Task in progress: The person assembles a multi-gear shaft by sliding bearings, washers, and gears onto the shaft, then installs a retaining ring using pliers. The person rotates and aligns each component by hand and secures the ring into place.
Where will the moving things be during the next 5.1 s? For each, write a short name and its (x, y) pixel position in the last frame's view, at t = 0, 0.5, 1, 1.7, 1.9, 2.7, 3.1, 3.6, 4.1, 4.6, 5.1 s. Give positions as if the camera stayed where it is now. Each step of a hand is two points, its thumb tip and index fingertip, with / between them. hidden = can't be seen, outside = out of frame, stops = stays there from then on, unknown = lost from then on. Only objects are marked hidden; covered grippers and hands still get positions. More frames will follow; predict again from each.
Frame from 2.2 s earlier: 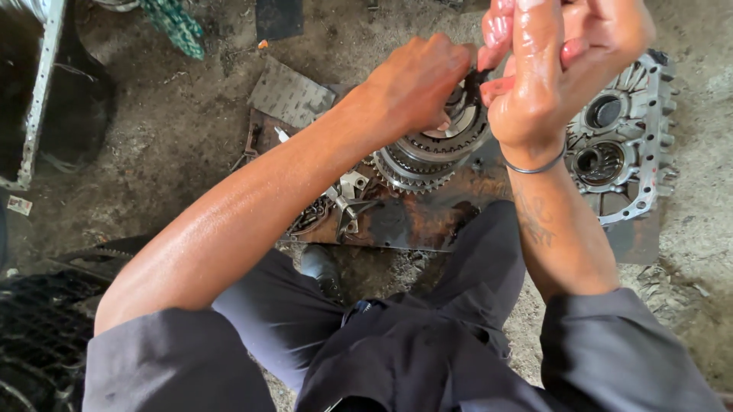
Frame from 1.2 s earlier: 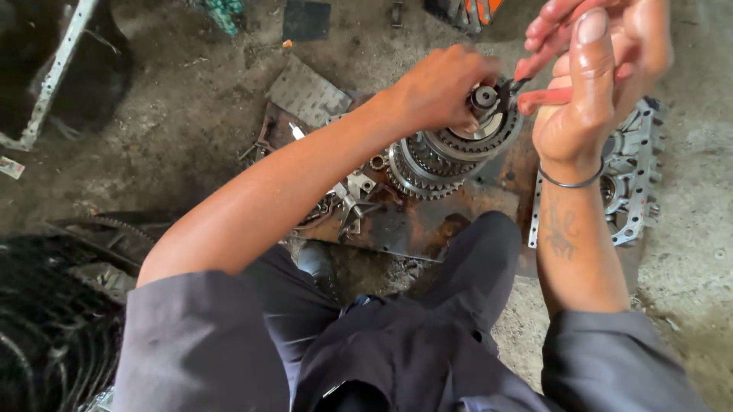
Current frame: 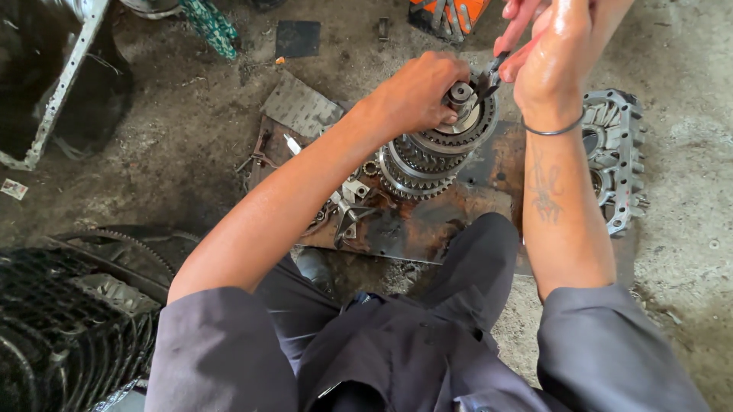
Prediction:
red-handled snap ring pliers: (505, 59) (506, 55) (504, 53) (500, 60) (499, 63) (503, 63) (509, 67) (510, 67) (508, 60) (527, 55) (505, 52)
multi-gear shaft assembly: (433, 143) (432, 144) (431, 145) (431, 142) (432, 143) (433, 144) (437, 142) (443, 137) (442, 137) (450, 140) (453, 140)
left hand: (451, 121)/(460, 86) (451, 121)/(460, 87) (451, 122)/(460, 86) (450, 122)/(460, 86) (450, 121)/(461, 85) (451, 123)/(463, 85) (452, 122)/(464, 85) (452, 122)/(461, 86) (453, 118)/(468, 75) (461, 101)/(466, 70) (450, 91)/(460, 75)
right hand: outside outside outside outside outside outside/(544, 6) outside/(548, 14) outside/(549, 28) outside/(540, 10) outside outside

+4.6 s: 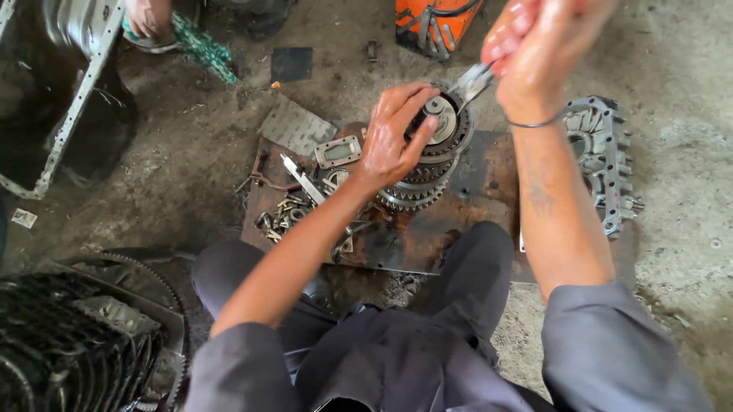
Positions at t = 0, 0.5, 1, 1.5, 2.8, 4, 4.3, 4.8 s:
red-handled snap ring pliers: (486, 73) (468, 71) (484, 65) (490, 76) (476, 144) (447, 166) (453, 164) (463, 160)
multi-gear shaft assembly: (424, 156) (427, 155) (428, 154) (425, 154) (413, 163) (403, 157) stops
left hand: (430, 119)/(432, 90) (420, 110)/(429, 95) (419, 110)/(429, 95) (417, 111)/(426, 95) (416, 88)/(420, 80) (420, 92)/(426, 84) (420, 94)/(427, 84) (422, 87)/(430, 80)
right hand: outside/(541, 13) outside/(535, 14) outside/(554, 16) outside/(545, 38) (542, 156)/(518, 136) (497, 246)/(482, 220) (507, 232)/(486, 209) (524, 210)/(500, 198)

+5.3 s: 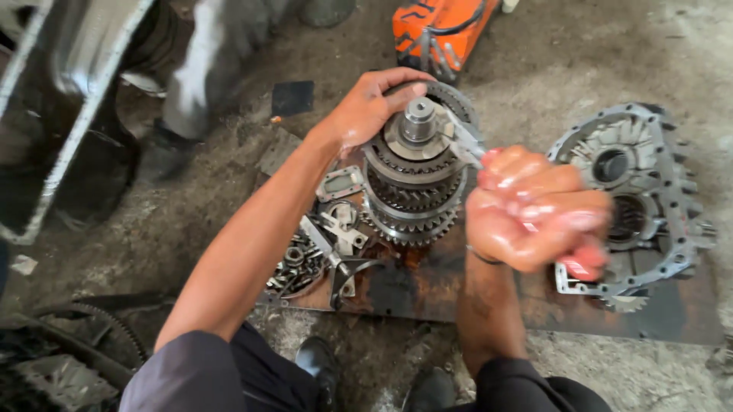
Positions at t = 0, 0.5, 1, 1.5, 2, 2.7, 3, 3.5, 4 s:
red-handled snap ring pliers: (483, 158) (480, 137) (498, 152) (534, 114) (462, 32) (413, 37) (407, 40) (405, 39) (421, 34)
multi-gear shaft assembly: (415, 174) (413, 173) (418, 171) (418, 167) (424, 146) stops
left hand: (421, 86)/(432, 83) (422, 88)/(434, 85) (424, 90)/(434, 86) (424, 84)/(435, 82) (417, 67)/(433, 82) (412, 78)/(423, 94) (415, 75)/(428, 87) (412, 77)/(423, 92) (411, 76)/(420, 95)
right hand: (593, 238)/(552, 213) (577, 200)/(552, 181) (619, 227)/(589, 210) (679, 94)/(617, 132) outside outside outside outside outside

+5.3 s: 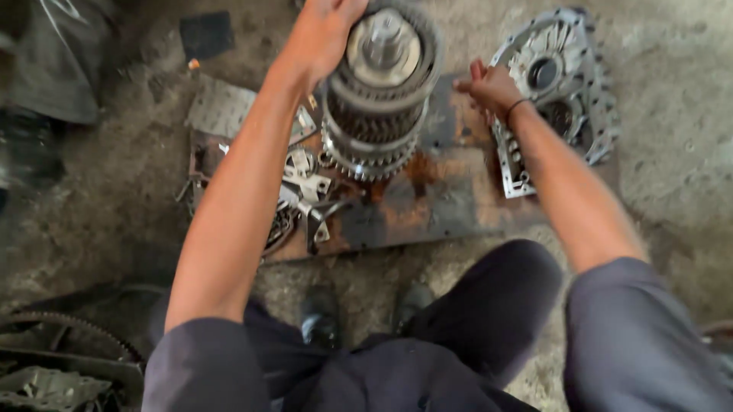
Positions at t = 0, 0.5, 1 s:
red-handled snap ring pliers: (476, 78) (498, 155) (470, 152)
right hand: (455, 83)/(474, 87) (478, 158)/(536, 132) (485, 112)/(540, 89)

